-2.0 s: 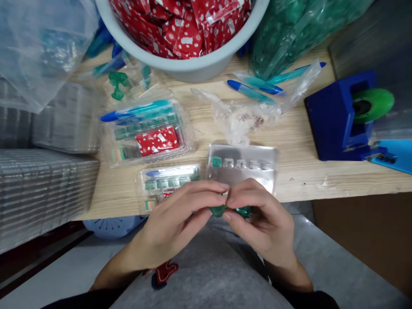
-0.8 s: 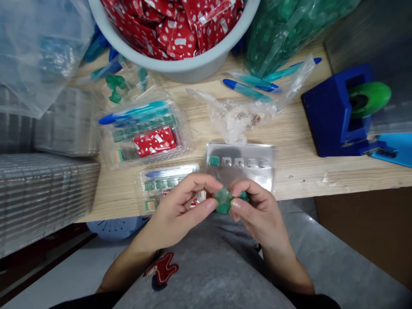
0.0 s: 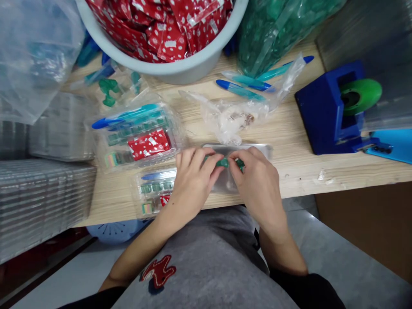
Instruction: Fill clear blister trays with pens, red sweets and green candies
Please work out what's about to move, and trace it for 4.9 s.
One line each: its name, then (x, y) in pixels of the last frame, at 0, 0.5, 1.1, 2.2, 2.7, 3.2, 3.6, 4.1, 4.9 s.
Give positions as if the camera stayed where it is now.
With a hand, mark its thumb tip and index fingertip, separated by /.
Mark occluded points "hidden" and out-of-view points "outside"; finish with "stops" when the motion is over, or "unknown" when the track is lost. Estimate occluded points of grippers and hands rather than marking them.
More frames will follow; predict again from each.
green wrapped candy: hidden (247, 165) (227, 187) (224, 207) (165, 214) (152, 256) (162, 280) (176, 263) (87, 93)
left hand: (221, 167)/(222, 157) (222, 166)/(224, 159) (217, 192)/(226, 184) (204, 235)/(206, 229) (140, 283)/(121, 291) outside outside (126, 307)/outside (49, 93)/(44, 80)
right hand: (230, 158)/(227, 160) (244, 170)/(241, 149) (226, 194)/(227, 177) (212, 226)/(205, 216) unknown

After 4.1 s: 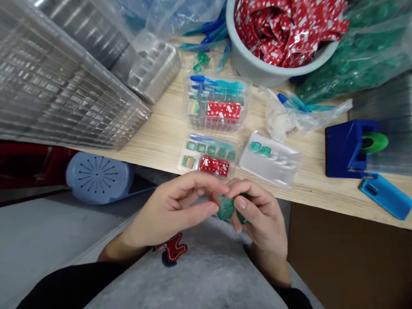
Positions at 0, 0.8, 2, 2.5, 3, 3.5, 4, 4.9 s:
green wrapped candy: (225, 207) (187, 55) (190, 57) stops
green wrapped candy: hidden (264, 163) (249, 159) (261, 164) (271, 168) (280, 172) (286, 155) (278, 154)
green wrapped candy: hidden (258, 172) hidden hidden hidden (299, 182) hidden hidden
left hand: (216, 205)/(228, 190) (196, 42)/(200, 33) (249, 159)/(252, 147) unknown
right hand: (234, 198)/(227, 196) (258, 168)/(258, 150) unknown

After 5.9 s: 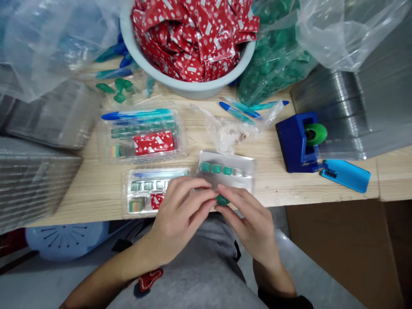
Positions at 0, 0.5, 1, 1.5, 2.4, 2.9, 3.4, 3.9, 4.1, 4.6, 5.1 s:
green wrapped candy: (222, 200) (237, 187) (225, 190) (227, 208) (222, 229) (220, 230) (216, 213) (215, 208) (207, 212) (211, 220) (218, 206)
left hand: (208, 197)/(214, 194) (226, 191)/(232, 183) (217, 190)/(220, 188) (220, 210)/(221, 208) (211, 215)/(213, 224) (214, 218)/(215, 206) (212, 209)/(215, 194) (214, 202)/(215, 192) (207, 205)/(203, 196) (212, 226)/(217, 206) (217, 209)/(225, 195)
right hand: (219, 207)/(217, 185) (235, 196)/(242, 175) (222, 195)/(216, 179) (222, 214)/(224, 204) (221, 238)/(223, 227) (230, 221)/(225, 223) (225, 204)/(222, 207) (221, 213)/(212, 207) (219, 220)/(204, 213) (219, 226)/(209, 218) (225, 212)/(219, 208)

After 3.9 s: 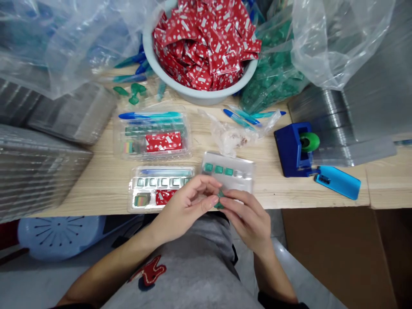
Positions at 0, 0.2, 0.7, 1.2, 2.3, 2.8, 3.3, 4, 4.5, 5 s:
green wrapped candy: (220, 202) (212, 204) (215, 213) (221, 201) (238, 174) stops
green wrapped candy: hidden hidden hidden hidden hidden hidden hidden hidden (223, 165) (209, 201)
left hand: (218, 197)/(219, 188) (211, 199)/(208, 191) (215, 220)/(220, 202) (219, 205)/(228, 191) (196, 185)/(207, 177) (179, 186)/(188, 179) (181, 191)/(192, 186) (185, 192)/(196, 187) (189, 181)/(199, 177) (191, 199)/(200, 206)
right hand: (224, 208)/(218, 199) (221, 214)/(210, 204) (222, 220)/(214, 211) (227, 208)/(222, 204) (324, 74)/(321, 58) (312, 0)/(295, 50) (281, 50)/(288, 57) (279, 54)/(280, 59) (231, 169)/(232, 162) (210, 211)/(212, 200)

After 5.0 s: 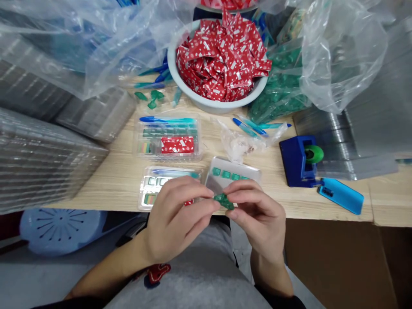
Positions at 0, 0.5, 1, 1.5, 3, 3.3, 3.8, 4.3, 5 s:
green wrapped candy: (224, 202) (220, 209) (216, 202) (205, 212) (205, 215) (204, 216) (201, 222) (212, 206) (208, 219)
left hand: (206, 200)/(215, 205) (203, 204)/(210, 212) (205, 203)/(212, 201) (205, 220)/(202, 215) (211, 218)/(204, 227) (201, 216)/(199, 211) (190, 218)/(183, 220) (203, 210)/(215, 194) (209, 225)/(206, 220)
right hand: (224, 212)/(229, 200) (222, 217)/(227, 209) (215, 214)/(219, 201) (210, 223)/(199, 217) (202, 220)/(201, 212) (201, 223)/(201, 204) (196, 231)/(210, 226) (215, 207)/(225, 197) (214, 212)/(222, 198)

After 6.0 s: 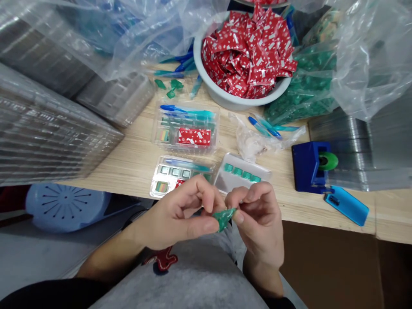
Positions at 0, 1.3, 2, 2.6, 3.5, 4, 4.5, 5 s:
green wrapped candy: (223, 218) (231, 210) (228, 206) (240, 191) (282, 182) (270, 187) (266, 185) (264, 184)
clear blister tray: (242, 179) (242, 179) (242, 179) (242, 179) (242, 179) (242, 179) (260, 181) (261, 181)
left hand: (218, 224)/(205, 218) (218, 217)/(218, 214) (224, 195)/(217, 201) (227, 197)/(237, 187) (206, 182)/(218, 179) (214, 184)/(223, 182) (222, 184)/(227, 183) (227, 187)/(229, 186)
right hand: (232, 213)/(250, 203) (242, 207)/(261, 203) (239, 201)/(247, 193) (239, 202)/(248, 184) (285, 185)/(281, 179) (266, 187)/(266, 183) (266, 188)/(267, 183) (261, 185)/(261, 182)

